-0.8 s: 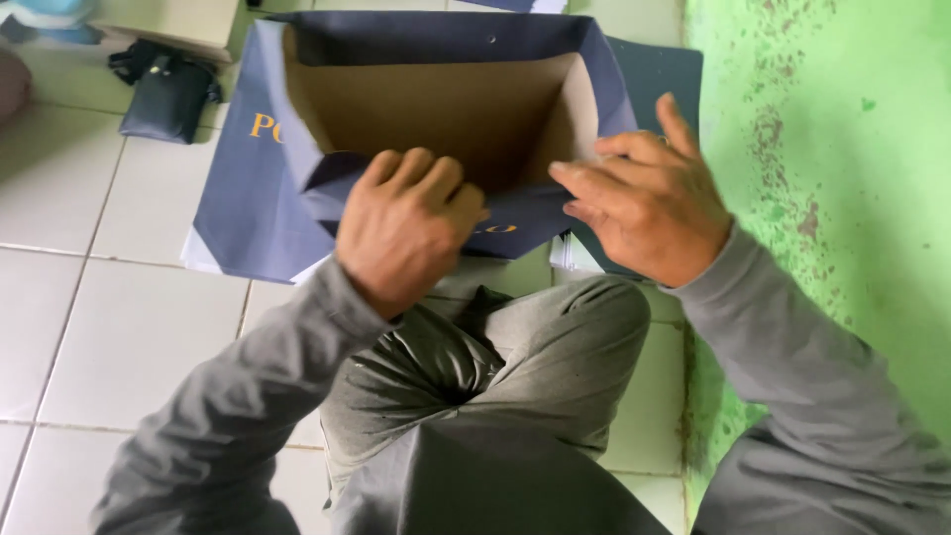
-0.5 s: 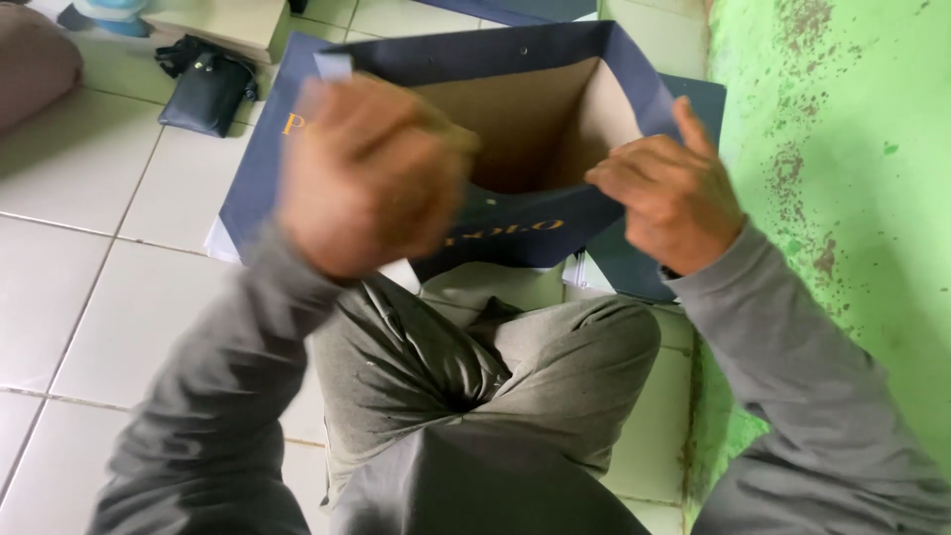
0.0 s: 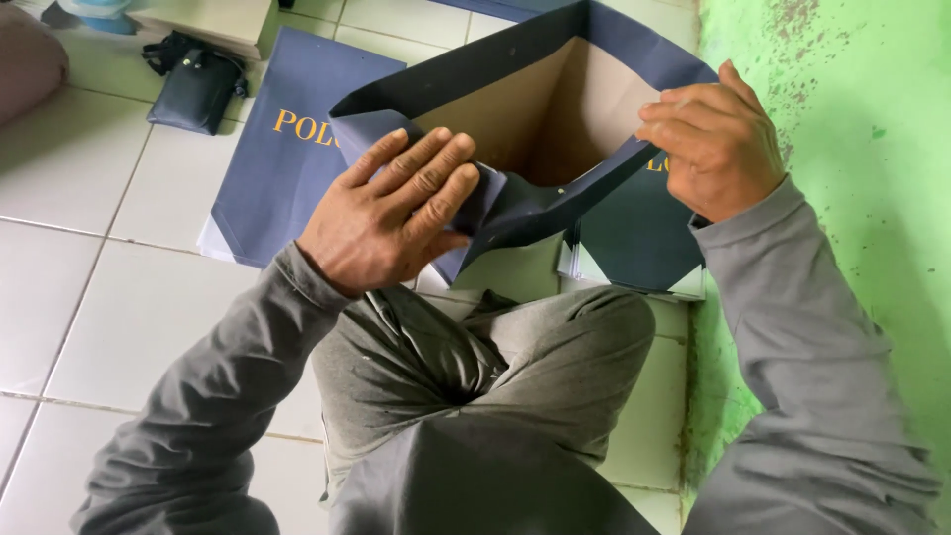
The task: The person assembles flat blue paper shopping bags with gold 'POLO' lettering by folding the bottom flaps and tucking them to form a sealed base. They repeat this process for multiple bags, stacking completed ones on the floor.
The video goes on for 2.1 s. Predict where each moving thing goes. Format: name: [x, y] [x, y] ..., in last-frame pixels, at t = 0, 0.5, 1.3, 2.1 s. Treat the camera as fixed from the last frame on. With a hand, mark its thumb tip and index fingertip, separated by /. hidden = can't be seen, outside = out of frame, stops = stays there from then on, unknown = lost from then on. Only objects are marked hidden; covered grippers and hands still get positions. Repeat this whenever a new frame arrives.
open blue POLO paper bag: [513, 137] [524, 146] [535, 126] [521, 154]
left hand: [466, 238]/[474, 165] [468, 206]/[456, 169] [483, 228]/[468, 218] [459, 234]/[447, 232]
right hand: [668, 133]/[642, 137] [638, 179]/[624, 146] [508, 222]/[518, 212] [610, 204]/[608, 196]

